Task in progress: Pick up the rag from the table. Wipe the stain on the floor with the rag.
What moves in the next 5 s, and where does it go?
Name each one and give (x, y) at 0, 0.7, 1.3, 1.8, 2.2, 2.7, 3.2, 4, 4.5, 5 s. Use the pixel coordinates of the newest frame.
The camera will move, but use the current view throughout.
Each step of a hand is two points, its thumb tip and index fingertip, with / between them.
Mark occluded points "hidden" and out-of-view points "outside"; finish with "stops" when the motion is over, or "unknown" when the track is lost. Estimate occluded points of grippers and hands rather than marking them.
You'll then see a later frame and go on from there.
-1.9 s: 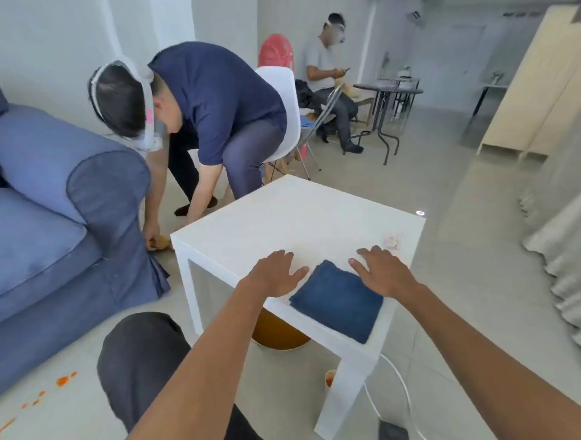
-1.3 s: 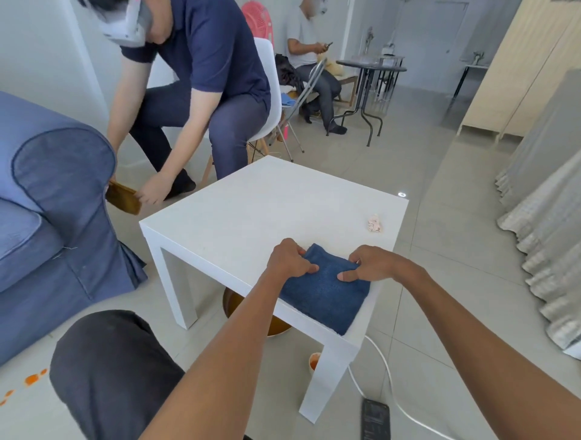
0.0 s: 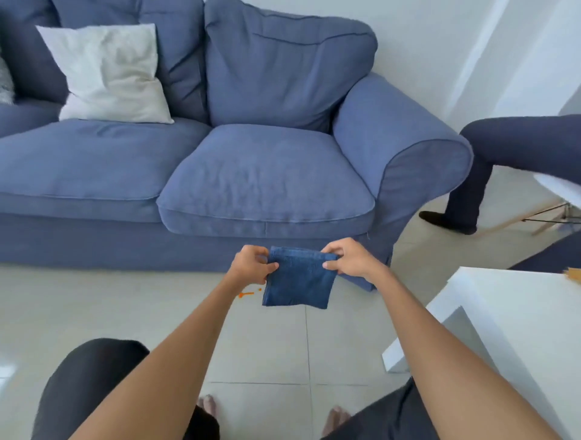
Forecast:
folded blue rag: (299, 278) (284, 310) (279, 305) (284, 305) (282, 300) (275, 301) (263, 297) (263, 302) (258, 293) (260, 305)
left hand: (277, 265)/(275, 262) (267, 299)/(266, 297) (256, 287)/(256, 285) (228, 309)/(217, 293) (228, 310)/(217, 293) (228, 309)/(217, 293) (228, 310)/(217, 293) (220, 315)/(207, 295) stops
right hand: (326, 269)/(322, 263) (300, 295)/(298, 291) (293, 296)/(292, 284) (269, 301)/(278, 288) (265, 296)/(274, 283) (261, 298)/(267, 284) (247, 295)/(252, 281) (250, 306)/(248, 291) (241, 293)/(246, 280) (247, 309)/(247, 293)

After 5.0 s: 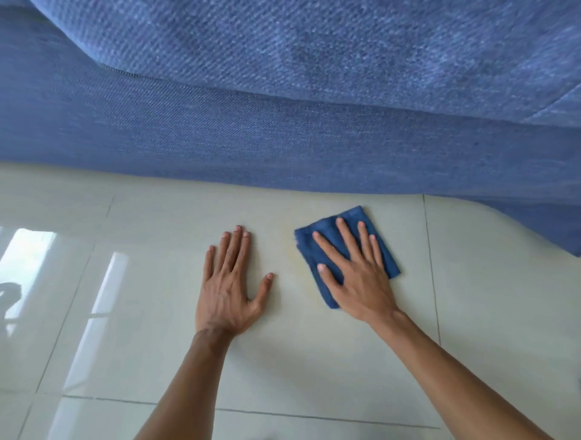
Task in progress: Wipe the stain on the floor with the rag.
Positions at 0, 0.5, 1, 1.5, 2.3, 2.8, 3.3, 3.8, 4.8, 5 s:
folded blue rag: (346, 256) (340, 229) (337, 266) (327, 229) (318, 270) (356, 237) (313, 255) (331, 255) (347, 243) (314, 268)
left hand: (268, 275)/(244, 234) (264, 273)/(244, 234) (256, 270)/(240, 233) stops
right hand: (324, 265)/(323, 233) (309, 228)/(319, 201) (313, 277)/(313, 244) (299, 227)/(312, 202) (294, 281)/(291, 247) (333, 239)/(339, 211) (286, 261)/(293, 229) (302, 262)/(310, 230) (317, 246)/(328, 218) (285, 280)/(288, 247)

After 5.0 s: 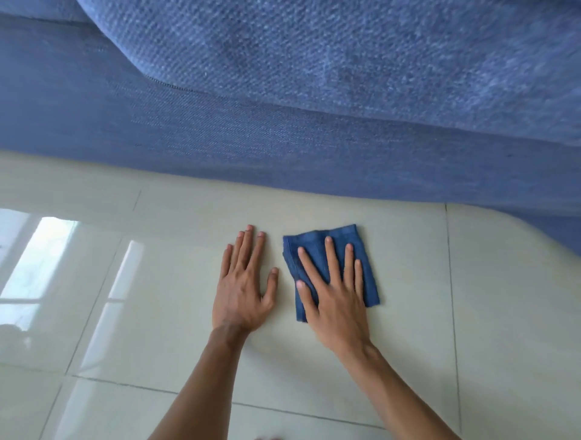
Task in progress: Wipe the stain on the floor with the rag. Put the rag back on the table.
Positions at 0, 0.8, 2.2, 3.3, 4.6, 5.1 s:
folded blue rag: (330, 271) (359, 259) (417, 262) (363, 280) hidden hidden
left hand: (271, 269)/(258, 233) (272, 271)/(259, 233) (288, 274)/(261, 235) (311, 255)/(295, 241) unknown
right hand: (300, 281)/(305, 248) (337, 267)/(339, 237) (391, 256)/(411, 235) (403, 247)/(411, 241) unknown

